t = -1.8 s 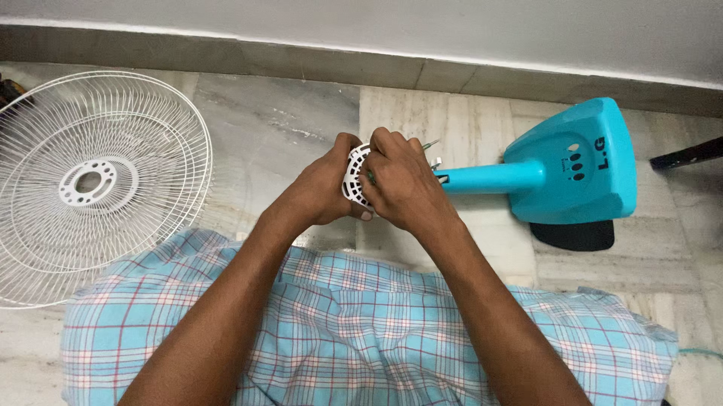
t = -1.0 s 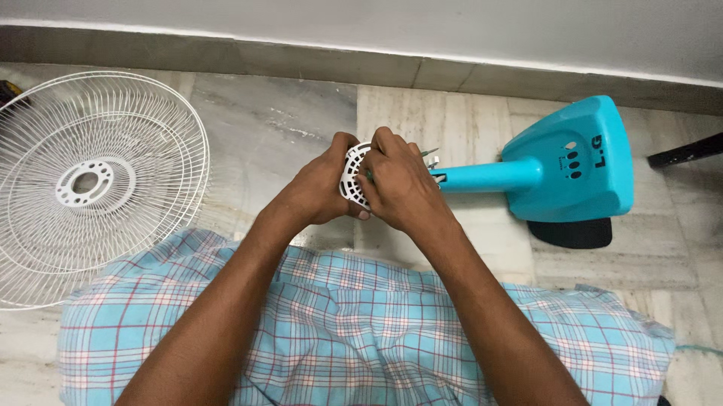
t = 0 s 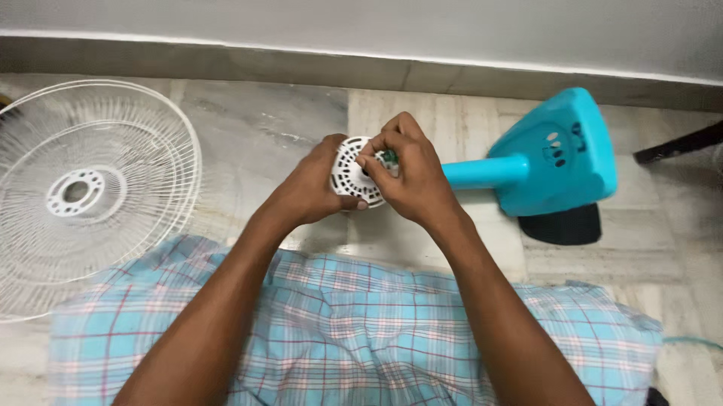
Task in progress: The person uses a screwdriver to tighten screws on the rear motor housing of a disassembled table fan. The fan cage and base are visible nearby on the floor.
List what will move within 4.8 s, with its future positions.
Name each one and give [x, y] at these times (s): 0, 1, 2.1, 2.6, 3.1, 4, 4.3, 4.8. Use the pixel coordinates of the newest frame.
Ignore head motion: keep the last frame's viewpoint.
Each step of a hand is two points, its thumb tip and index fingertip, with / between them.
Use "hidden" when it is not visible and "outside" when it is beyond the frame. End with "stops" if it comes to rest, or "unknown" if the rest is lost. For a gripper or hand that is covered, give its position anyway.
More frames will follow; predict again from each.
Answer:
table fan body with turquoise stand and white motor: [474, 174] [434, 157] [434, 157] [434, 157] [434, 157] [434, 157] [434, 157] [489, 179]
green-handled screwdriver: [389, 157] outside outside outside outside [487, 185] [445, 173] [418, 164]
small metal screw: [361, 166] [704, 219] outside outside hidden hidden hidden hidden
left hand: [365, 212]/[347, 141] [693, 212]/[693, 210] outside outside outside [438, 184]/[443, 170] [368, 177]/[321, 116] [379, 200]/[351, 141]
right hand: [360, 160]/[370, 155] [715, 224]/[701, 225] outside outside outside [531, 128]/[471, 138] [495, 124]/[431, 159] [420, 152]/[410, 157]

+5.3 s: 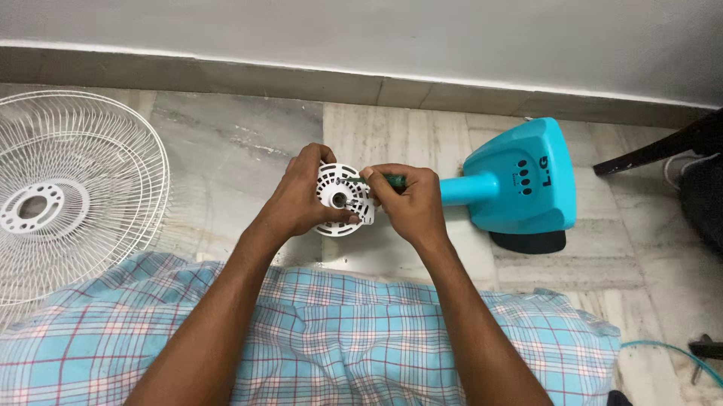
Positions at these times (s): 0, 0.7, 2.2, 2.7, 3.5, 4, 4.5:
green-handled screwdriver: [375, 179] [375, 185] [369, 188] [365, 186] [370, 191] [370, 196] [365, 186]
right hand: [367, 173]/[364, 175] [359, 180]/[359, 177] [353, 186]/[369, 197] [360, 193]/[370, 195] [356, 189]/[372, 199] [354, 189]/[366, 200] [349, 185]/[364, 195]

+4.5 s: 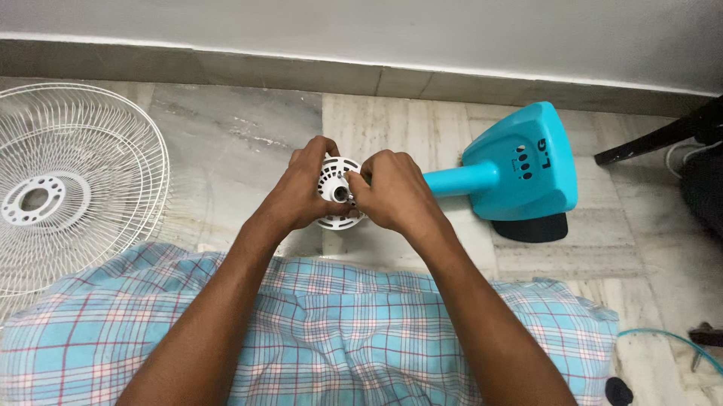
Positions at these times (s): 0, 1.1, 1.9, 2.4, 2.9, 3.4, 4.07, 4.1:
right hand: [351, 177]/[365, 187] [357, 176]/[377, 184] [364, 172]/[381, 194] [361, 174]/[378, 195] [362, 174]/[377, 192] [358, 175]/[377, 194] [362, 189]/[368, 181] [362, 184]/[368, 179]

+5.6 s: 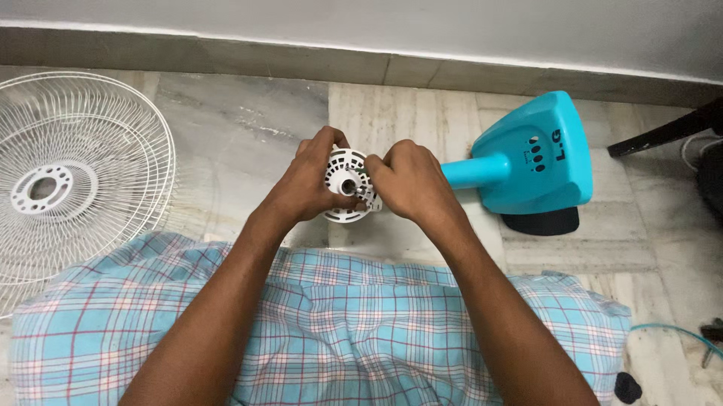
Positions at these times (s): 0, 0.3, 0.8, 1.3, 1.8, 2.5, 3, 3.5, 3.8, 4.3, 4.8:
right hand: [371, 164]/[389, 188] [378, 166]/[388, 191] [362, 177]/[371, 171] [374, 173]/[368, 164] [369, 165]/[368, 181] [364, 173]/[372, 178] [364, 176]/[363, 169] [373, 168]/[386, 191] [362, 174]/[377, 181] [367, 174]/[372, 168] [365, 170]/[371, 167]

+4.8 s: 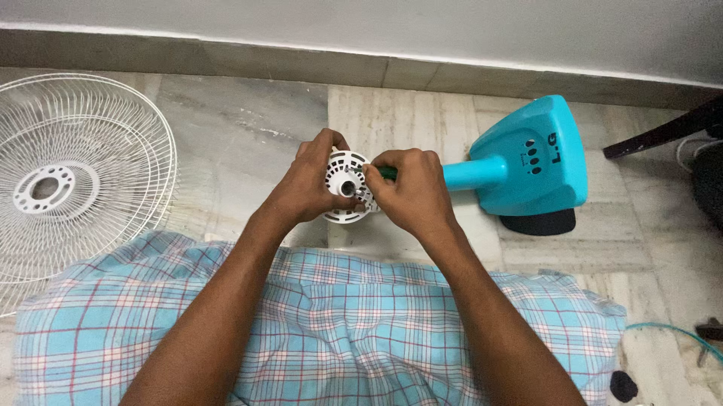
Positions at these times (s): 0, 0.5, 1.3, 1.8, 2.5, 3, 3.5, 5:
green-handled screwdriver: [382, 173] [380, 173] [367, 173] [384, 175] [381, 177] [368, 173] stops
right hand: [367, 169]/[373, 167] [366, 170]/[373, 170] [366, 182]/[374, 178] [377, 177]/[376, 178] [371, 181]/[375, 184] [367, 169]/[371, 196] [364, 193]/[371, 186] [371, 189]/[371, 182]

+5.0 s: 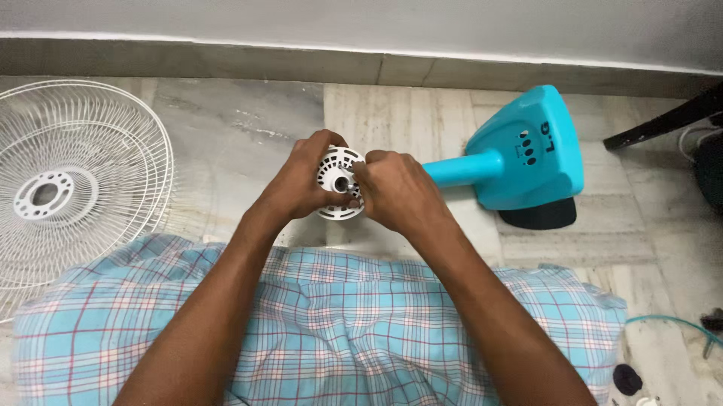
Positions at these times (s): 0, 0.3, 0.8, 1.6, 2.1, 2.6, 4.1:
right hand: [362, 186]/[362, 180] [366, 178]/[359, 174] [368, 170]/[358, 175] [362, 186]/[361, 182] [373, 169]/[364, 171] [364, 171]/[358, 193] [359, 184]/[368, 176]

